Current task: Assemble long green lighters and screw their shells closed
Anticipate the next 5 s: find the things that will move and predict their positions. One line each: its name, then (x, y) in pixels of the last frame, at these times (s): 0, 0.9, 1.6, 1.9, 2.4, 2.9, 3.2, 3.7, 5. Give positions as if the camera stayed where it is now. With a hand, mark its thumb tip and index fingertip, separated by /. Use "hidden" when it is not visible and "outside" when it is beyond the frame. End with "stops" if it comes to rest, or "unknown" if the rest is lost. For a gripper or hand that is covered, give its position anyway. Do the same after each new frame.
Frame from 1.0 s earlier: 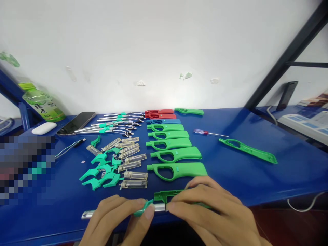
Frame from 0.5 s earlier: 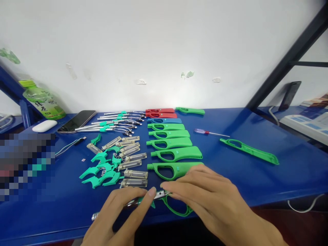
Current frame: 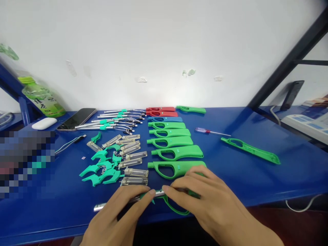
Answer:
right hand: (181, 192)/(164, 191) (177, 196)/(163, 195) (176, 198)/(163, 197) (207, 197)/(197, 191) (205, 193)/(197, 192) (200, 189)/(200, 195) (202, 191)/(202, 197) (202, 200)/(202, 201) (202, 205)/(201, 194)

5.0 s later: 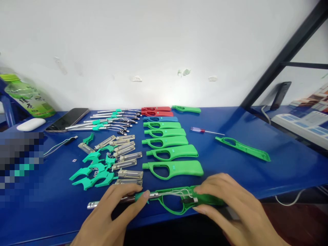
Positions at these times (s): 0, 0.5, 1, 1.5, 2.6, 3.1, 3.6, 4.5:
teal plastic trigger: hidden hidden hidden (100, 162) hidden hidden hidden (179, 197)
right hand: (197, 205)/(196, 194) (197, 201)/(195, 199) (194, 203)/(192, 199) (194, 202)/(191, 199) (196, 201)/(192, 196) (195, 203)/(191, 197) (196, 203)/(190, 197) (197, 201)/(189, 199)

